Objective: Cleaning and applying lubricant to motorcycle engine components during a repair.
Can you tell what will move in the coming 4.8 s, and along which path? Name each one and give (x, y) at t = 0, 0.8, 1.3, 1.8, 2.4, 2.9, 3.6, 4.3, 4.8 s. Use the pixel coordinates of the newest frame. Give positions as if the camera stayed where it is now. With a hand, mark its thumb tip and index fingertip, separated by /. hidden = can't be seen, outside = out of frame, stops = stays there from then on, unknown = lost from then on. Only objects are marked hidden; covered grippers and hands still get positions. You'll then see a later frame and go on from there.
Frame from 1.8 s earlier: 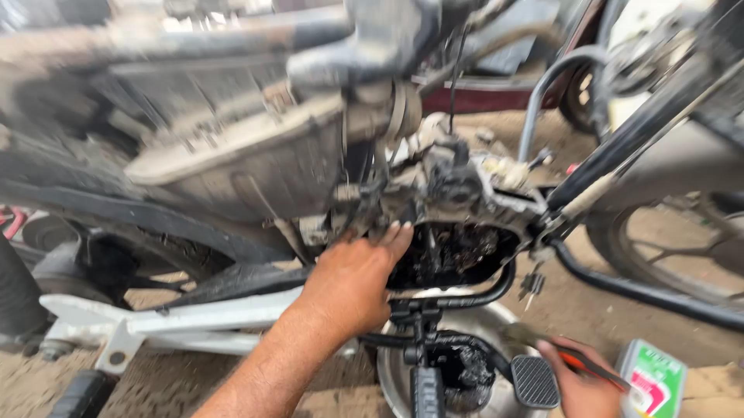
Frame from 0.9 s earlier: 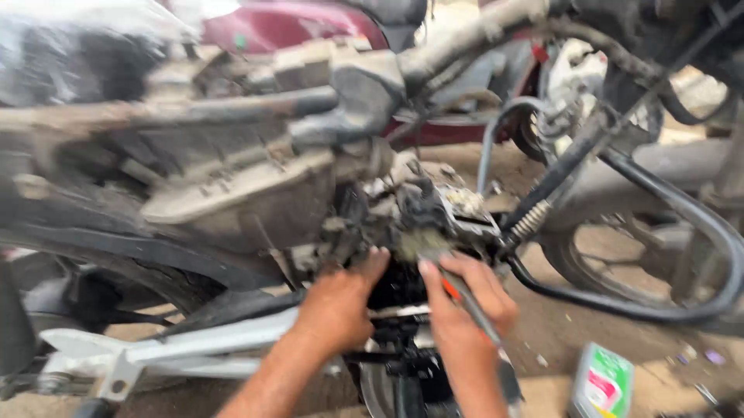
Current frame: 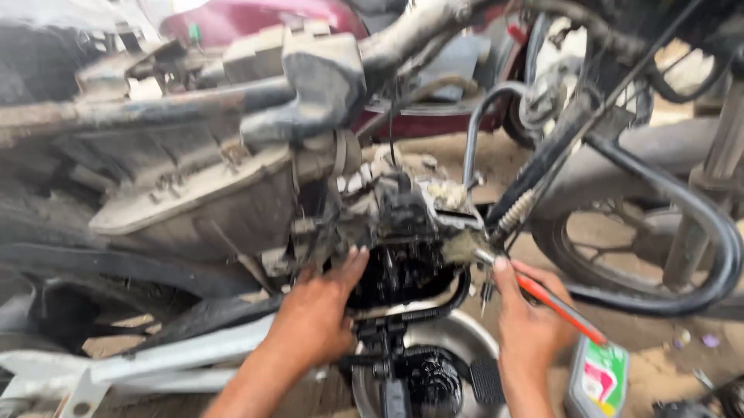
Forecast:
orange-handled cleaning brush: (523, 282) outside (452, 368) (442, 337) (418, 255) (413, 240) (467, 261) (415, 237) (418, 258)
left hand: (340, 327)/(363, 243) (344, 318)/(368, 238) (349, 314)/(368, 233) (357, 308)/(365, 235) (365, 293)/(369, 224) (367, 287)/(374, 225) (351, 288)/(370, 225) (348, 285)/(373, 240) (340, 281)/(350, 216)
right hand: (506, 255)/(512, 256) outside (442, 360)/(441, 358) unknown

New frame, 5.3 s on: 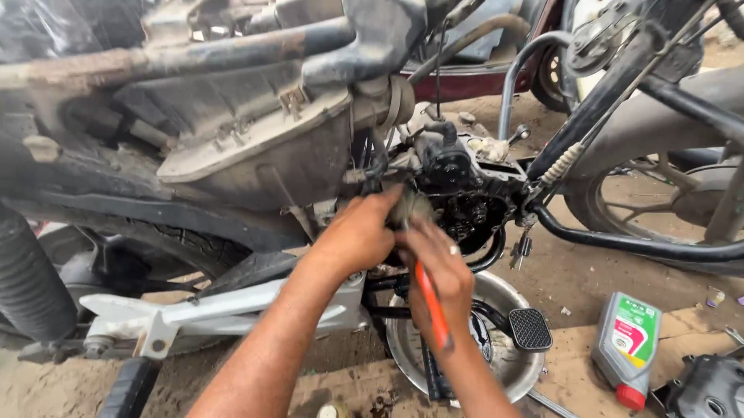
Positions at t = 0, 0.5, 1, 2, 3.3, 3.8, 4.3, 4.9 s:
orange-handled cleaning brush: (424, 276) (457, 321) (463, 334) hidden (460, 244) (431, 283) (410, 262) (482, 384)
left hand: (383, 228)/(398, 180) (394, 227)/(410, 179) (402, 232)/(426, 177) (396, 237)/(425, 178) (391, 242)/(424, 185) (394, 237)/(427, 179) (385, 235)/(425, 180) (378, 232)/(427, 175)
right hand: (406, 257)/(398, 241) (427, 319)/(425, 293) (462, 335)/(454, 318) unknown

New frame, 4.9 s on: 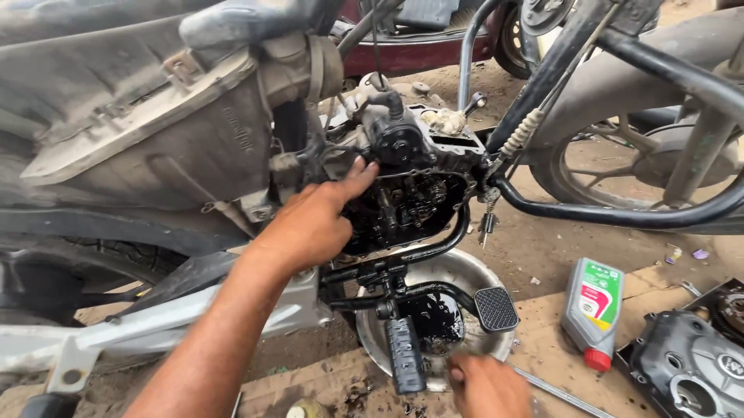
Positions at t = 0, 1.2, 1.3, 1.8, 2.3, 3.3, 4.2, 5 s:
orange-handled cleaning brush: (456, 373) (482, 236) (440, 262) (449, 269) (452, 257) (403, 276) (377, 277) (375, 270)
left hand: (326, 231)/(376, 162) (330, 237)/(371, 164) (331, 236)/(372, 162) (339, 238)/(376, 165) stops
right hand: (460, 381)/(455, 364) (455, 228)/(458, 208) (437, 244)/(440, 226) (442, 243)/(449, 232) (431, 241)/(430, 237) (402, 259)/(402, 259) (354, 268)/(356, 259) (353, 261)/(354, 245)

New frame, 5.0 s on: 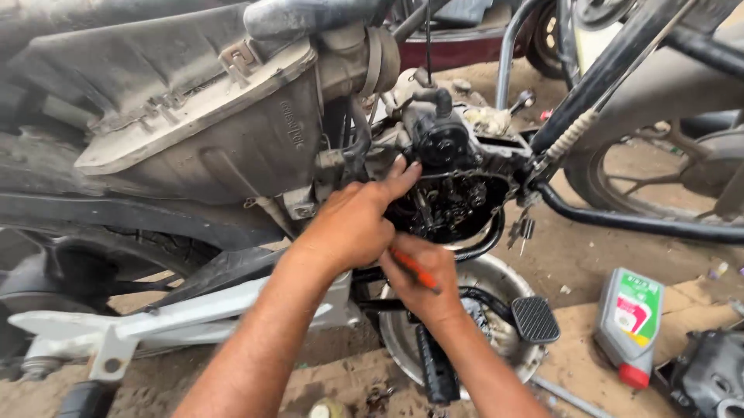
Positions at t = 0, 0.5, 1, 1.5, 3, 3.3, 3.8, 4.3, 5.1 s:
orange-handled cleaning brush: (407, 262) (405, 248) (512, 392) (457, 299) (471, 269) (467, 253) (417, 285) (412, 278) (465, 241)
right hand: (384, 252)/(385, 236) (383, 243)/(384, 232) (505, 400)/(491, 375) (442, 304)/(445, 297) (466, 254)/(463, 248) (462, 229)/(452, 220) (414, 266)/(412, 253) (402, 260)/(400, 252) (463, 239)/(452, 235)

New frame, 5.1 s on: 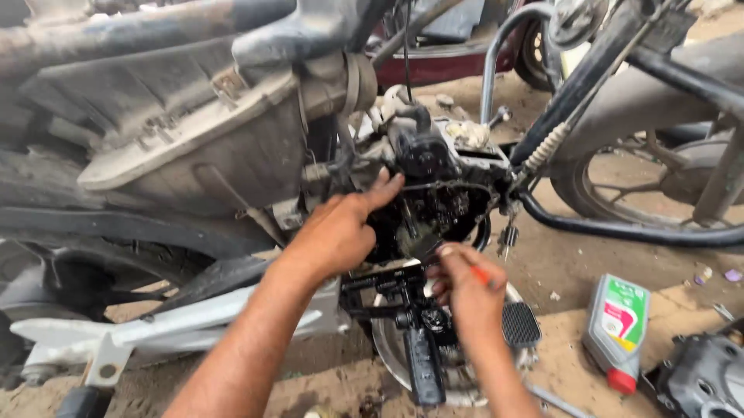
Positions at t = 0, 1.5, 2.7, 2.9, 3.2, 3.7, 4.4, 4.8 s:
orange-handled cleaning brush: (453, 258) (396, 281) (439, 281) (502, 344) (489, 405) (494, 369) (504, 282) (500, 232)
left hand: (353, 241)/(402, 179) (352, 243)/(402, 182) (354, 240)/(402, 180) (352, 239)/(404, 178) (356, 236)/(404, 176) (356, 237)/(405, 173) (364, 244)/(397, 181) (371, 251)/(405, 183)
right hand: (450, 256)/(441, 252) (393, 272)/(382, 276) (429, 280)/(431, 271) (480, 341)/(482, 321) (485, 403)/(489, 375) (441, 315)/(439, 299) (502, 294)/(490, 271) (495, 220)/(488, 219)

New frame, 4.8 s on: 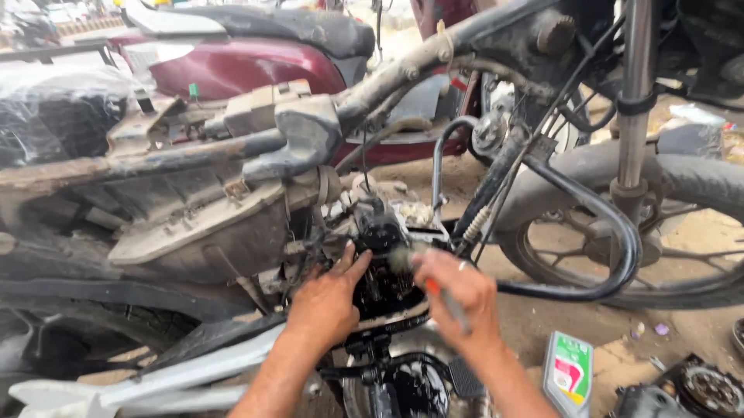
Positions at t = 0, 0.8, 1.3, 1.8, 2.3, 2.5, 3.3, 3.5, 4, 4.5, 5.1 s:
orange-handled cleaning brush: (432, 287) (471, 273) (412, 359) (414, 328) (424, 319) (421, 316) (409, 335) (407, 329) (389, 327) (360, 347) (349, 331)
left hand: (339, 305)/(366, 250) (349, 311)/(365, 249) (344, 307)/(369, 247) (347, 314)/(367, 255) (346, 314)/(365, 255) (346, 314)/(366, 248) (348, 309)/(367, 252) (347, 314)/(368, 251) (368, 314)/(368, 255) (339, 303)/(367, 251) (354, 319)/(366, 251)
right hand: (429, 277)/(423, 277) (456, 275)/(464, 268) (435, 358)/(421, 331) (417, 309)/(421, 293) (413, 316)/(414, 303) (403, 320)/(406, 311) (392, 320)/(390, 314) (396, 315)/(395, 309) (369, 327)/(365, 315) (356, 345)/(357, 321) (350, 336)/(349, 315)

